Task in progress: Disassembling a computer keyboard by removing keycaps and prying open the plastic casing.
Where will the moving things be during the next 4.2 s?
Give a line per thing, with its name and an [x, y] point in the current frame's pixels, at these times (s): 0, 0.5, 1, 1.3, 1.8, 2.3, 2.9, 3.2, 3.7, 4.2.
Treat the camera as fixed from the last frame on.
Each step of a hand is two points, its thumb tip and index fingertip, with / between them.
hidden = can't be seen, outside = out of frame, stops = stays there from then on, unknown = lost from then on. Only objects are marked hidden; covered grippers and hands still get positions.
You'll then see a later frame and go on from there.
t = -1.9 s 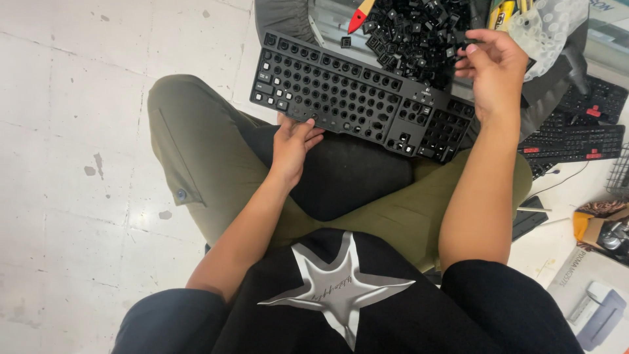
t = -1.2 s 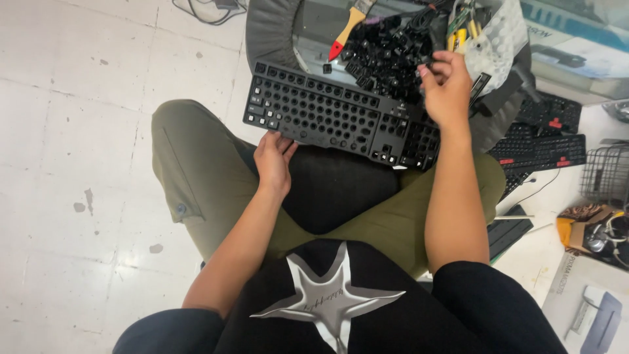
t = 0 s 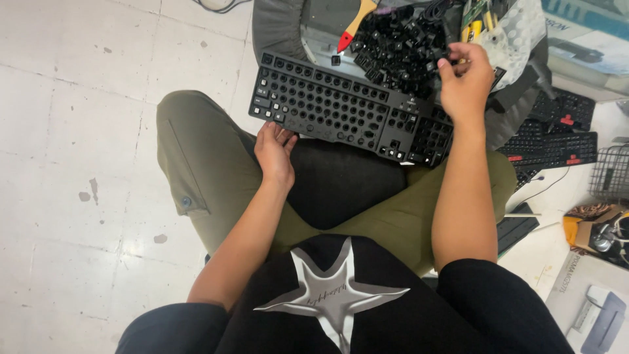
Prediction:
black keyboard with most keycaps removed: [354, 110] [353, 109] [345, 107] [342, 109] [345, 109] [340, 108] [340, 107] [343, 108] stops
small black keycap: [444, 55] [443, 55] [310, 108] [273, 120] [271, 121] [266, 114] hidden hidden hidden hidden
left hand: [270, 126]/[273, 119] [267, 122]/[276, 120] [254, 111]/[285, 109] [258, 116]/[283, 115] [256, 116]/[284, 115] [260, 118]/[266, 111] [261, 113]/[271, 110] [261, 112]/[269, 112] [265, 116]/[270, 117] [260, 113]/[268, 118]
right hand: [443, 59]/[452, 47] [440, 60]/[448, 47] [310, 112]/[312, 100] [273, 127]/[272, 115] [274, 127]/[273, 120] [269, 114]/[266, 109] [266, 111]/[266, 109] [267, 112]/[268, 112] stops

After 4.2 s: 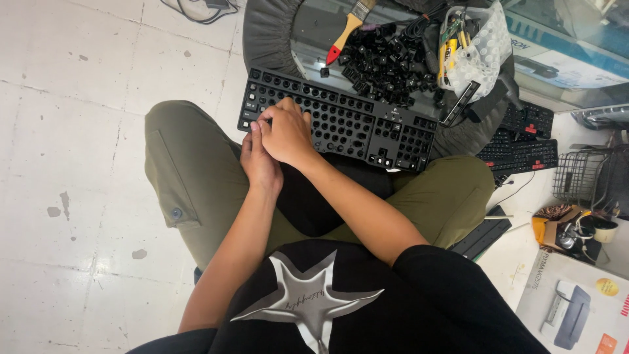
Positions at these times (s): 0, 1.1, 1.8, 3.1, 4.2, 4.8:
black keyboard with most keycaps removed: [338, 120] [330, 120] [322, 122] [318, 120] [341, 124] [340, 121]
black spacebar with metal stabilizer wire: [460, 102] [460, 102] [460, 102] [460, 102] hidden [329, 130]
small black keycap: hidden [263, 120] [247, 131] [245, 129] hidden hidden
left hand: [253, 123]/[260, 129] [245, 125]/[264, 124] [244, 127]/[263, 126] [249, 123]/[263, 128] [293, 139]/[282, 139] [270, 139]/[279, 137]
right hand: [260, 125]/[260, 125] [266, 119]/[266, 118] [252, 130]/[249, 127] [250, 131]/[245, 127] [465, 111]/[480, 112] [333, 140]/[338, 131]

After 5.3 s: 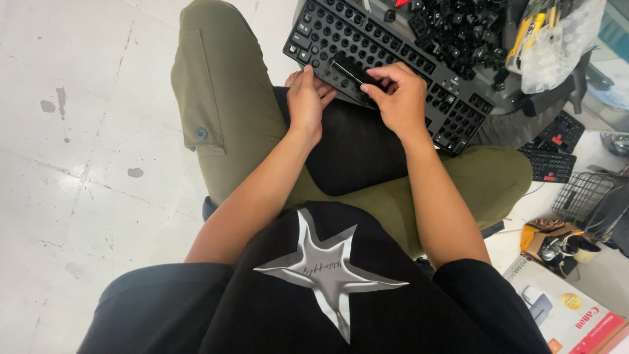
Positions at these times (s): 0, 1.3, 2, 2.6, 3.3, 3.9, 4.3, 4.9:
black keyboard with most keycaps removed: [387, 67] [381, 56] [380, 57] [378, 58] [376, 57] [371, 43] [359, 20] [354, 17]
black spacebar with metal stabilizer wire: [359, 74] [352, 40] [349, 44] [347, 49] [343, 48] [337, 37] [361, 55] [364, 70]
left hand: [309, 68]/[324, 69] [310, 62]/[328, 63] [309, 61]/[328, 63] [309, 61]/[328, 62] [309, 59]/[328, 62] [308, 58]/[326, 65] [325, 67]/[333, 75] [325, 72]/[331, 73]
right hand: [361, 85]/[367, 72] [360, 70]/[367, 61] [356, 74]/[364, 67] [355, 75]/[362, 71] [355, 72]/[361, 71] [356, 67]/[362, 65] [371, 74]/[385, 73] [371, 84]/[387, 81]

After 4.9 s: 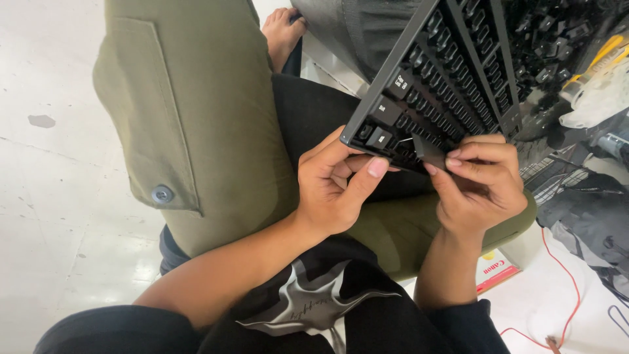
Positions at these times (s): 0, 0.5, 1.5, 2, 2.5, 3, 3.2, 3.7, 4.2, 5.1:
black keyboard with most keycaps removed: [450, 84] [450, 91] [451, 111] [466, 122] [472, 123] [470, 120] [482, 118] [480, 116] [484, 115] [479, 105]
black spacebar with metal stabilizer wire: [432, 154] [430, 157] [422, 130] [428, 136] [440, 138] [439, 142] [442, 145] [436, 142] [443, 138] [458, 131]
left hand: [380, 161]/[385, 155] [378, 160]/[385, 156] [377, 149]/[364, 155] [387, 134]/[375, 140] [387, 127]/[379, 128] [380, 125]/[374, 131] [386, 131]/[387, 141] [392, 126]/[389, 133] [390, 121]/[384, 133] [383, 117]/[383, 110]
right hand: [428, 156]/[454, 167] [427, 164]/[452, 169] [437, 146]/[451, 138] [453, 149]/[467, 140] [462, 154]/[472, 148] [466, 156]/[471, 158] [475, 151]/[480, 158] [463, 149]/[472, 155] [467, 154]/[473, 150] [458, 160]/[475, 143]

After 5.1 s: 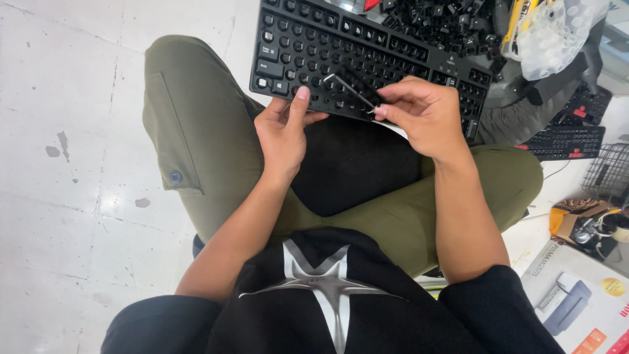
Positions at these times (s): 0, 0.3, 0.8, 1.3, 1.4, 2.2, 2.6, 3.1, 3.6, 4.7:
black spacebar with metal stabilizer wire: [362, 88] [361, 87] [351, 88] [348, 88] [348, 88] [344, 94] [342, 92] [342, 93] [345, 93] [339, 92]
left hand: [303, 95]/[309, 94] [303, 88]/[310, 92] [298, 91]/[307, 100] [298, 91]/[305, 102] [299, 91]/[306, 102] [299, 90]/[304, 103] [298, 92]/[303, 107] [301, 90]/[303, 116] [306, 97]/[304, 118] [304, 83]/[311, 101]
right hand: [377, 111]/[380, 92] [375, 106]/[381, 90] [374, 102]/[376, 91] [376, 99]/[375, 93] [374, 99]/[375, 94] [374, 97]/[374, 94] [376, 96]/[372, 94] [372, 97]/[372, 97] [374, 97]/[373, 96] [368, 104]/[362, 99]

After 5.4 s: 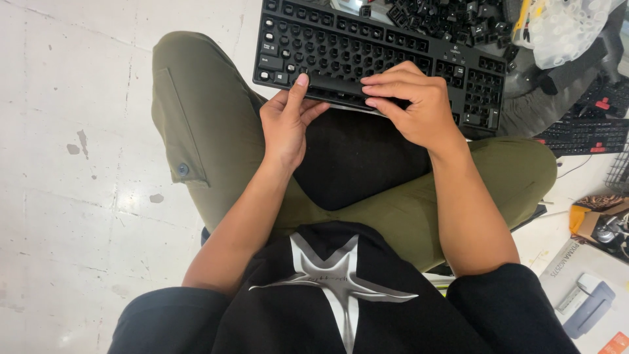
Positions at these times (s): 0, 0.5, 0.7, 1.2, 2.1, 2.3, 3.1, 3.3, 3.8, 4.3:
black spacebar with metal stabilizer wire: [340, 86] [340, 85] [341, 84] [340, 84] [341, 85] [352, 84] [363, 79] [358, 80] [352, 77] [355, 75]
left hand: [304, 77]/[318, 89] [304, 77]/[318, 92] [305, 77]/[318, 88] [300, 75]/[318, 86] [311, 84]/[309, 103] [312, 87]/[318, 98] [309, 83]/[311, 106] [308, 84]/[317, 98] [309, 84]/[314, 103] [312, 83]/[305, 109]
right hand: [366, 98]/[365, 91] [360, 99]/[362, 93] [359, 98]/[361, 93] [360, 98]/[361, 93] [369, 88]/[367, 83] [372, 87]/[369, 78] [384, 85]/[379, 77] [378, 87]/[373, 78] [376, 86]/[371, 77] [380, 82]/[376, 74]

